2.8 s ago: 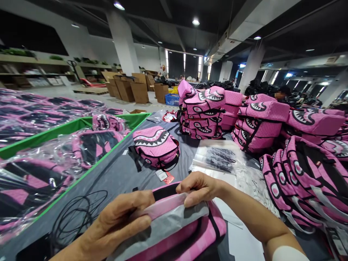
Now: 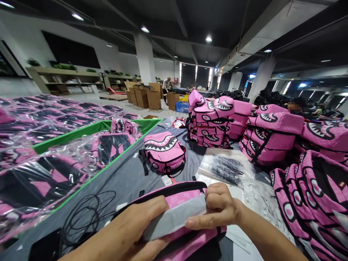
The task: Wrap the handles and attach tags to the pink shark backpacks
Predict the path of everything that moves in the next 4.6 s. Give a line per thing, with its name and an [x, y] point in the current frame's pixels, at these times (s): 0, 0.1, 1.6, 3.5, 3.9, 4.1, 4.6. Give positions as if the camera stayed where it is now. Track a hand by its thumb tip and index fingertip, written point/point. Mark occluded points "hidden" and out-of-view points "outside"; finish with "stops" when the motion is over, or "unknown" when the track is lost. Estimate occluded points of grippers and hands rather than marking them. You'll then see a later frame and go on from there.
pink shark backpack: [171, 223] [171, 223] [171, 225] [162, 220] [162, 213] [157, 220] [150, 222]
white wrapping sheet: [175, 217] [174, 216] [151, 228] [158, 196] [155, 203] [152, 205] [152, 203]
left hand: [169, 233]/[168, 228] [167, 228]/[167, 216] [171, 179]/[171, 223] [170, 163]/[175, 177] [173, 165]/[174, 183] [178, 178]/[172, 183] [177, 176]/[175, 176]
right hand: [197, 220]/[187, 223] [201, 213]/[190, 214] [167, 188]/[169, 183] [218, 194]/[215, 203] [176, 173]/[183, 183] [171, 179]/[179, 187] [161, 180]/[167, 185]

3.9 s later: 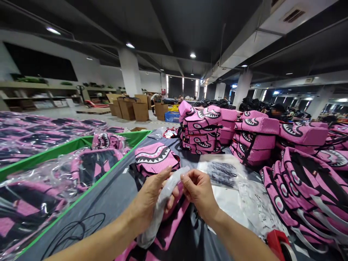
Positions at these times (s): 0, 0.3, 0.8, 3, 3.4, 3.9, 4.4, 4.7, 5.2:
pink shark backpack: [163, 221] [159, 229] [152, 233] [165, 203] stops
white wrapping sheet: [162, 203] [159, 206] [156, 206] hidden [148, 172] stops
white wrapping sheet: hidden hidden hidden outside outside [199, 257] [204, 232] [199, 240] [183, 244]
black and red hang tags: hidden hidden hidden [160, 253] [160, 253] [160, 253] [160, 253] [145, 251] [163, 243]
left hand: [176, 166]/[177, 184] [181, 177]/[175, 184] [180, 177]/[177, 179] unknown
right hand: [179, 173]/[184, 183] [176, 178]/[181, 188] [164, 184]/[169, 188] [251, 258]/outside [215, 243]/[218, 249] [201, 243]/[197, 235] [199, 222]/[204, 223] [194, 226]/[196, 234] [166, 199]/[170, 206]

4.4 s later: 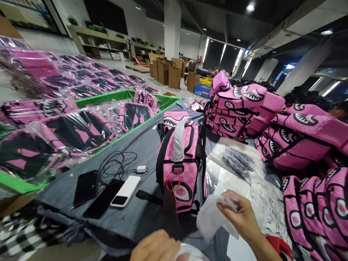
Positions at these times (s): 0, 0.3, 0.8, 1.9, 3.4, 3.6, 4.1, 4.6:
white wrapping sheet: [216, 216] [211, 223] [194, 216] [180, 195] [172, 189] [177, 188] [177, 190] [179, 192]
black and red hang tags: [171, 210] [160, 199] [178, 203] [170, 192] [168, 196] stops
left hand: [184, 229]/[180, 223] [170, 197]/[165, 188] [175, 201]/[181, 195] [166, 170]/[165, 172] [170, 165]/[160, 171] [166, 167]/[163, 171] [160, 164]/[157, 173] [157, 166]/[160, 170]
right hand: [214, 206]/[216, 207] [211, 209]/[207, 214] [186, 169]/[189, 176] [186, 165]/[190, 170] [173, 168]/[165, 163] [175, 169]/[163, 163] [176, 161]/[171, 163] [172, 164]/[161, 161]

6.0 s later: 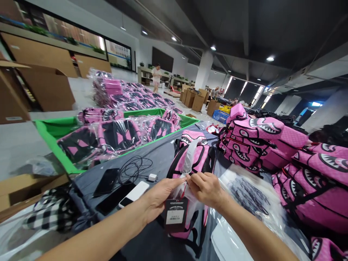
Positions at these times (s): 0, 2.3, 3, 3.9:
white wrapping sheet: [191, 202] [194, 205] [190, 204] [188, 224]
black and red hang tags: [176, 215] [176, 215] [176, 215] [171, 236]
left hand: [191, 179]/[187, 186] [197, 190]/[187, 193] [195, 186]/[192, 191] [184, 183]/[188, 184]
right hand: [189, 179]/[190, 186] [228, 224]/[225, 231] [191, 182]/[194, 183] [187, 189]/[188, 182]

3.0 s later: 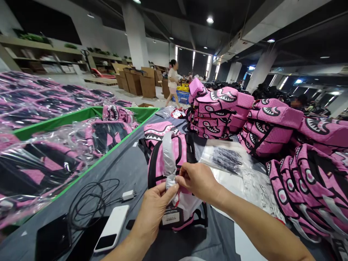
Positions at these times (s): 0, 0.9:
white wrapping sheet: [184, 201] [189, 217]
black and red hang tags: [172, 217] [176, 235]
left hand: [183, 185]/[182, 187] [169, 184]/[174, 184]
right hand: [176, 179]/[180, 179] [175, 187]/[173, 181]

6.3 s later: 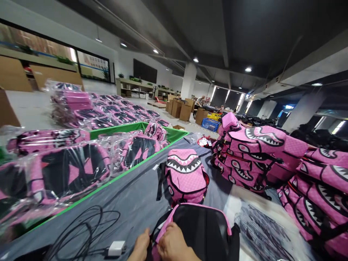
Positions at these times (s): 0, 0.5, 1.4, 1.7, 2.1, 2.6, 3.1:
pink shark backpack: [196, 236] [197, 244] outside outside outside outside outside
left hand: [156, 216]/[156, 230] [174, 210]/[172, 206] [205, 219]/[208, 212] [231, 242]/[230, 242] [232, 242]/[233, 241] [232, 238]/[235, 234] outside
right hand: [159, 248]/[162, 250] [179, 200]/[175, 196] [236, 226]/[236, 229] [227, 239]/[230, 236] outside [240, 237]/[239, 230] [206, 216]/[209, 204]

